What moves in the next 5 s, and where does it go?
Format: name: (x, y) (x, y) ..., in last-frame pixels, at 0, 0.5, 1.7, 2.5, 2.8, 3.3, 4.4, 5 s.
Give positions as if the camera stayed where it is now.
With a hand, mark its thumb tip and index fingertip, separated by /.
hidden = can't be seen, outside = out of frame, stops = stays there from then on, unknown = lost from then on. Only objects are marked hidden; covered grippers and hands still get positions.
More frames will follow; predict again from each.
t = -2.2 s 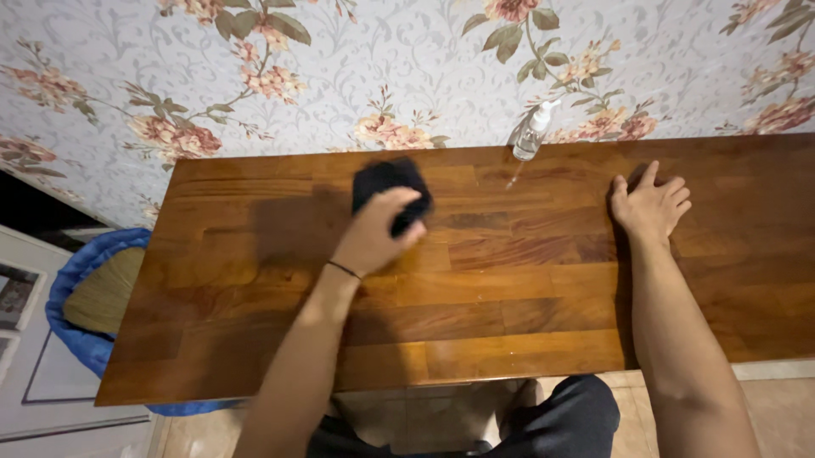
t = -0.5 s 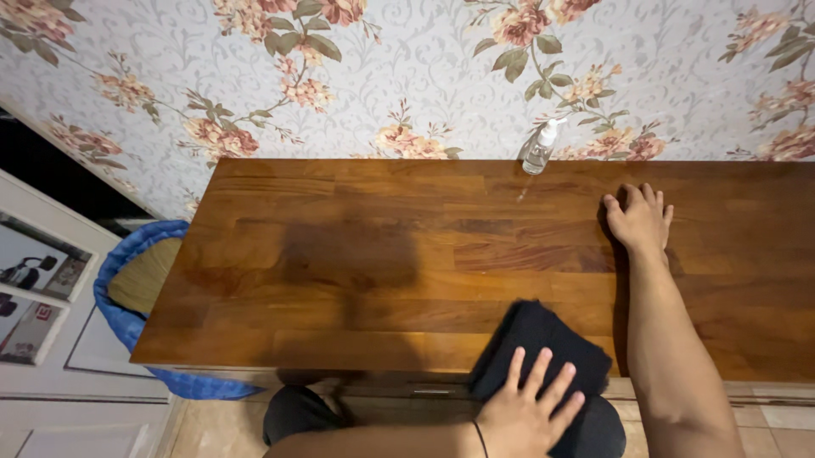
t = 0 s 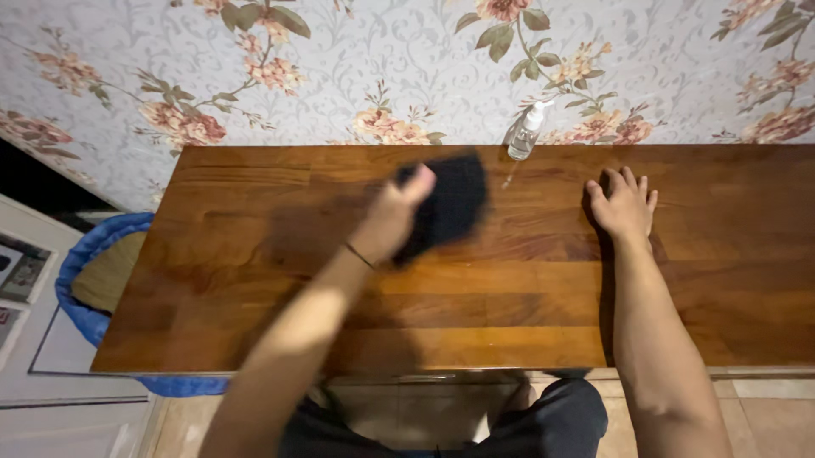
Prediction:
black cloth: (439, 205) (359, 195) (434, 227) (412, 213) (412, 214) (414, 213) (460, 232) (493, 227)
left hand: (426, 171)/(431, 186) (404, 211)/(391, 184) (389, 171)/(429, 174) (399, 179)/(392, 176) (399, 185)/(398, 181) (402, 183)/(400, 179) (435, 198)/(462, 202) (455, 227)/(432, 240)
right hand: (590, 185)/(608, 169) (589, 188)/(609, 173) (464, 219)/(448, 223) (622, 194)/(644, 181) (680, 194)/(710, 184) (629, 190)/(673, 178) (480, 226)/(458, 207) (529, 200)/(501, 193)

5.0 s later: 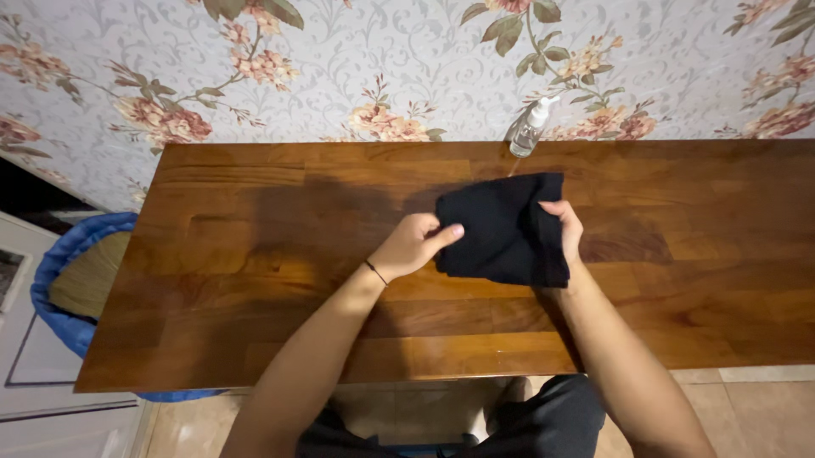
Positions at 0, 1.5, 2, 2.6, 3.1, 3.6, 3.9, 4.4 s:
black cloth: (503, 232) (454, 235) (394, 359) (600, 163) (434, 172) (390, 332) (473, 323) (568, 259)
left hand: (462, 232)/(438, 245) (337, 165)/(344, 175) (337, 164)/(347, 173) (336, 156)/(348, 169) (328, 149)/(343, 165) (347, 162)/(346, 166) stops
right hand: (542, 203)/(511, 195) (413, 254)/(428, 215) (377, 411)/(371, 363) (570, 190)/(586, 174) (391, 178)/(411, 146) (388, 404)/(350, 339) (525, 312)/(514, 305) (536, 272)/(541, 247)

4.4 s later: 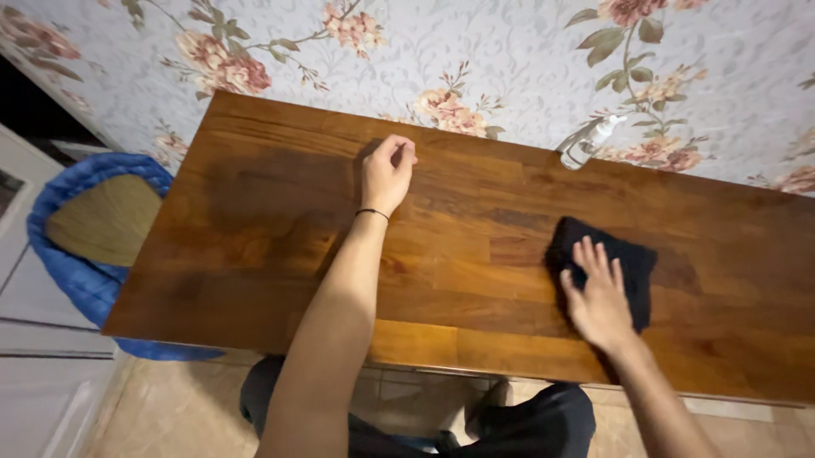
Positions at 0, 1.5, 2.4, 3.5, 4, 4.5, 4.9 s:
black cloth: (602, 270) (431, 328) (412, 130) (405, 194) (496, 311) (549, 331) (349, 247)
left hand: (410, 142)/(410, 144) (426, 148)/(432, 148) (397, 129)/(398, 119) (438, 214)/(427, 181) (545, 364)/(530, 303) (523, 346)/(519, 339) (355, 268)/(358, 266)
right hand: (569, 277)/(575, 255) (411, 366)/(410, 316) (586, 166)/(546, 174) (616, 166)/(589, 174) stops

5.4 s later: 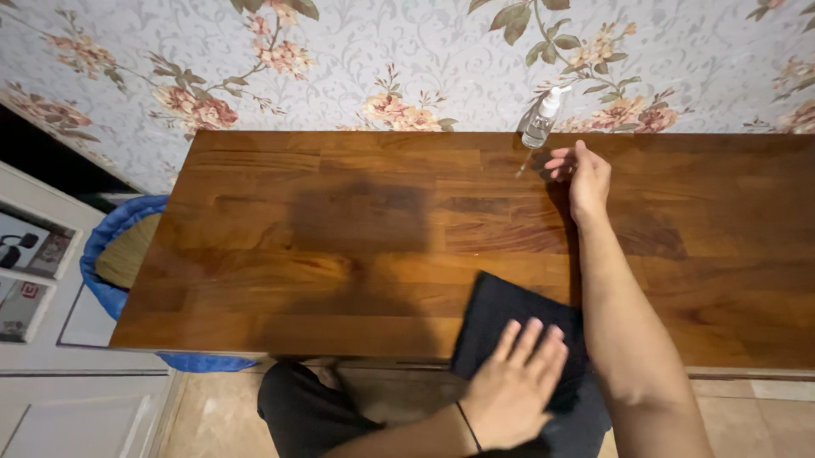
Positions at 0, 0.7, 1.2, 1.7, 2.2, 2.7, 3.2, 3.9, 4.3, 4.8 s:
black cloth: (522, 341) (333, 141) (493, 246) (436, 189) (320, 157) (359, 179) (358, 175) (361, 165) (361, 167) (373, 176)
left hand: (553, 413)/(554, 341) (327, 149)/(345, 151) (530, 284)/(524, 244) (390, 161)/(396, 173) (264, 153)/(284, 148) (391, 169)/(381, 158) (382, 159)/(380, 156) (368, 151)/(377, 159) (373, 152)/(382, 159) (393, 164)/(396, 176)
right hand: (581, 142)/(556, 155) (583, 142)/(559, 153) (583, 142)/(559, 152) (576, 149)/(554, 161) (571, 149)/(549, 164) (583, 145)/(548, 166) (578, 147)/(546, 167) (563, 150)/(541, 169) (610, 152)/(584, 169) (556, 157)/(543, 179)

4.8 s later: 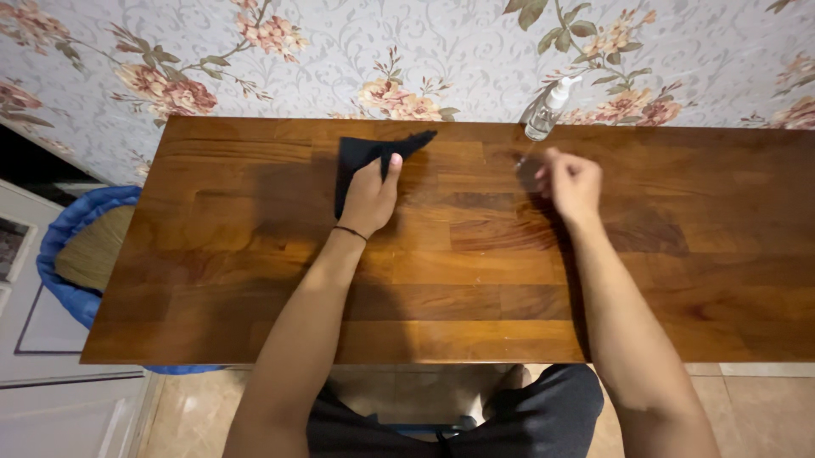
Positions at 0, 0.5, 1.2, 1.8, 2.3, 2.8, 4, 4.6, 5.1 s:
black cloth: (372, 167) (392, 175) (504, 283) (480, 274) (464, 247) (463, 247) (465, 246) (469, 272) (492, 307)
left hand: (396, 154)/(397, 167) (433, 198)/(423, 160) (548, 341)/(541, 280) (436, 254)/(442, 236) (552, 299)/(546, 250) (631, 360)/(683, 328) (514, 319)/(515, 236) (507, 311)/(508, 271) (541, 369)/(548, 316)
right hand: (564, 149)/(549, 172) (510, 175)/(523, 144) (531, 166)/(549, 143) (549, 185)/(562, 155) (566, 181)/(577, 152) (593, 169)/(605, 138) (581, 177)/(585, 153) (579, 177)/(572, 161) (581, 179)/(572, 165)

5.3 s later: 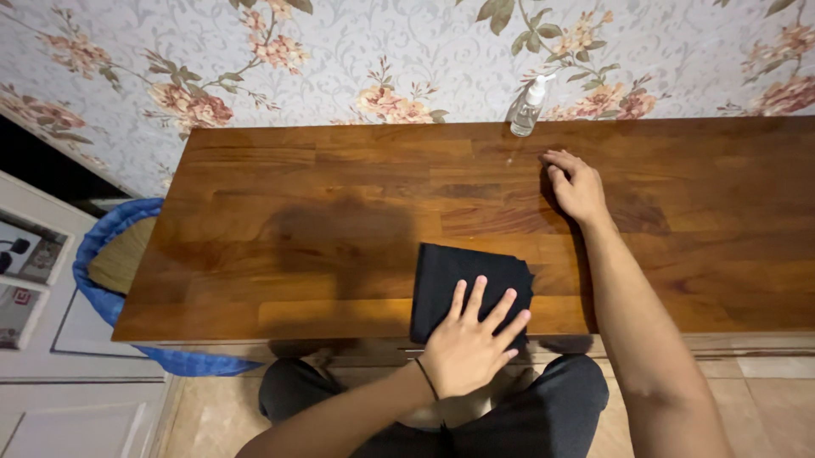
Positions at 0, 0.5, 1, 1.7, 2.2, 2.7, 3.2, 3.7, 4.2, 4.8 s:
black cloth: (471, 296) (502, 310) (422, 233) (358, 164) (426, 292) (483, 297) (330, 162) (425, 152) (466, 149) (497, 232)
left hand: (516, 351)/(526, 306) (544, 356)/(531, 297) (377, 201)/(397, 201) (407, 167)/(384, 142) (472, 341)/(458, 278) (468, 309)/(480, 304) (379, 141)/(360, 130) (482, 143)/(456, 125) (522, 149)/(504, 128) (539, 279)/(542, 239)
right hand: (553, 169)/(545, 157) (553, 167)/(549, 157) (563, 152)/(547, 155) (570, 153)/(552, 159) (558, 154)/(544, 160) (560, 156)/(547, 162) (566, 150)/(549, 159) stops

